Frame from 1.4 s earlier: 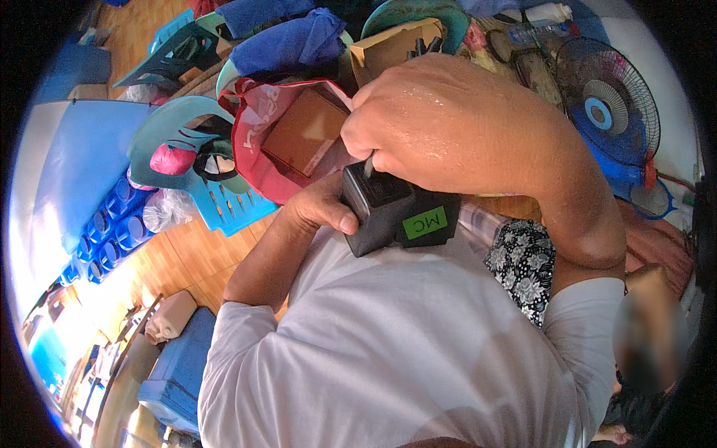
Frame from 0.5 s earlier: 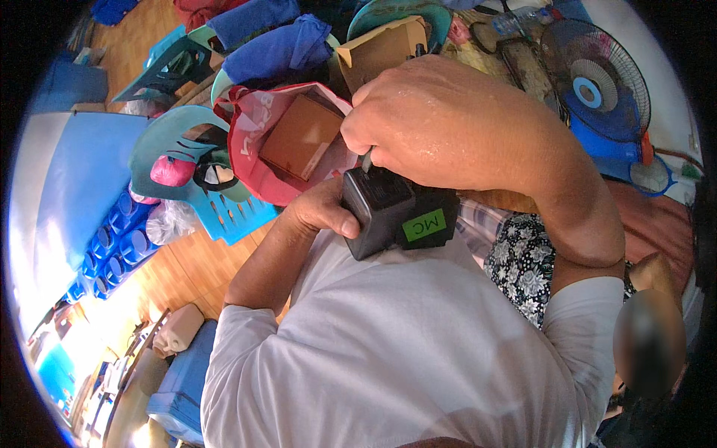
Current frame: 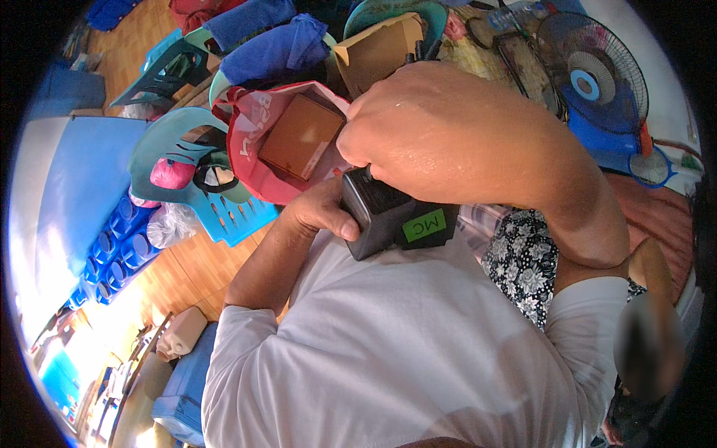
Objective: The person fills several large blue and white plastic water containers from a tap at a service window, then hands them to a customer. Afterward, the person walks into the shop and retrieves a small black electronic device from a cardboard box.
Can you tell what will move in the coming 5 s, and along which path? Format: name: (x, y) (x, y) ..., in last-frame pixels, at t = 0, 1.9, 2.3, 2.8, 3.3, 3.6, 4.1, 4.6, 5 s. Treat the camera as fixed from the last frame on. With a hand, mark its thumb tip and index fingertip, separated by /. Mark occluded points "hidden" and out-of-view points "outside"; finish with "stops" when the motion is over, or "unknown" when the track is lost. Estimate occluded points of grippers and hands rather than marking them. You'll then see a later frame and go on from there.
black electronic device with green MC label: (427, 222) (378, 136) (351, 60) (339, 58) (368, 120) (379, 97) (372, 17) outside outside
dark gray power bank: (375, 211) (313, 147) (275, 85) (262, 96) (309, 157) (325, 140) (302, 105) (385, 27) (449, 28)
black USB cable: (369, 171) (385, 58) outside outside outside outside hidden hidden hidden
left hand: (348, 247)/(396, 182) (240, 131)/(312, 101) (206, 79)/(273, 27) (181, 103)/(248, 36) (274, 178)/(321, 105) (295, 156)/(326, 96) (206, 120)/(301, 18) (210, 77)/outside (282, 46)/outside
right hand: (384, 164)/(386, 152) (439, 168)/(437, 174) (459, 104)/(443, 103) (404, 63)/(382, 71) (384, 122)/(376, 107) (391, 102)/(389, 93) (500, 100)/(491, 97) (584, 52)/(593, 42) (611, 59)/(632, 65)

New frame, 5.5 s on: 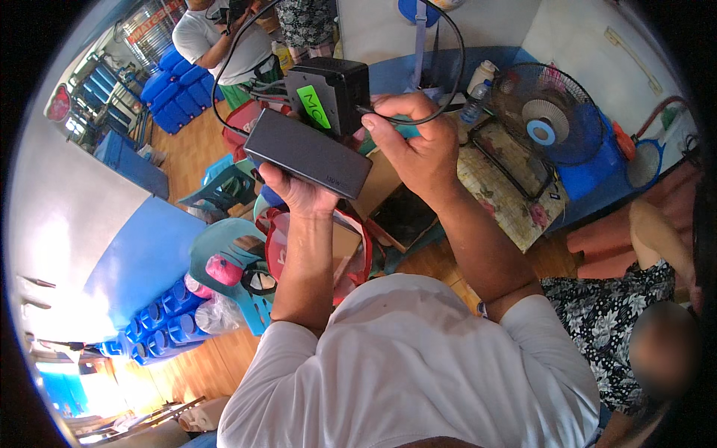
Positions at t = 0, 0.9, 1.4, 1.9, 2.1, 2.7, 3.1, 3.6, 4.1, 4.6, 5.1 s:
black electronic device with green MC label: (328, 97) (331, 88) (341, 96) (374, 143) (389, 164) (401, 195) (404, 215) (422, 210) (455, 193) (502, 173) (498, 176)
dark gray power bank: (308, 155) (311, 138) (320, 139) (335, 167) (350, 183) (366, 195) (366, 194) (393, 179) (442, 174) (494, 161) (491, 164)
black USB cable: (437, 8) (431, 9) (426, 41) (431, 88) (433, 116) (440, 146) (423, 154) (434, 152) (467, 156) (499, 146) (486, 151)
left hand: (246, 176)/(288, 109) (262, 154)/(295, 99) (274, 144)/(308, 104) (300, 166)/(343, 137) (321, 175)/(358, 155) (357, 177)/(380, 178) (364, 179)/(373, 174) (399, 175)/(395, 171) (426, 156)/(451, 166) (481, 151)/(496, 164) (485, 155)/(492, 171)
right hand: (363, 124)/(381, 111) (361, 106)/(373, 100) (368, 121)/(375, 95) (407, 141)/(394, 135) (406, 139)/(381, 147) (411, 174)/(394, 176) (417, 195)/(400, 205) (444, 194)/(422, 208) (465, 184)/(465, 196) (511, 163)/(501, 170) (503, 163)/(497, 169)

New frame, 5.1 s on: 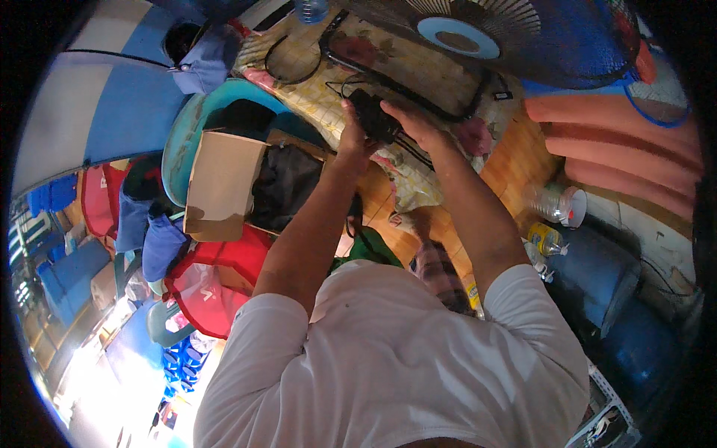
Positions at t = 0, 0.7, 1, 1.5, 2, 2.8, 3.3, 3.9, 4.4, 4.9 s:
dark gray power bank: (360, 106) (361, 95) (361, 92) (377, 90) hidden hidden hidden hidden hidden hidden
black USB cable: (345, 84) (361, 61) (358, 55) hidden hidden hidden hidden hidden hidden hidden
left hand: (341, 101)/(369, 107) (364, 98)/(348, 95) (359, 96)/(345, 98) (312, 243)/(320, 238) (288, 357)/(291, 355) (242, 416)/(245, 410) (244, 409)/(251, 406) (192, 425)/(196, 421) (207, 423)/(213, 422) (203, 427)/(207, 425)
right hand: (381, 102)/(377, 103) (372, 84)/(371, 85) (367, 86)/(373, 81) (412, 124)/(411, 113) (252, 326)/(244, 318) (170, 339)/(168, 334) (128, 396)/(127, 392) (184, 379)/(183, 372) (187, 404)/(186, 400) (160, 424)/(160, 423)

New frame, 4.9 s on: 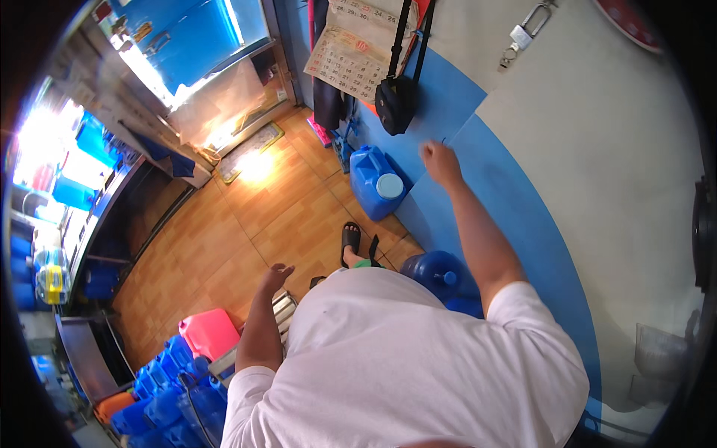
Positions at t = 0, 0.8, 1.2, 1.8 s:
black smartphone: hidden hidden (403, 62) (353, 146)
left hand: (293, 267)/(283, 269) (255, 155)/(251, 162) (324, 60)/(336, 62) (372, 120)/(371, 161)
right hand: (420, 150)/(421, 152) (414, 105)/(414, 108) (416, 60)/(419, 60) (349, 145)/(371, 148)

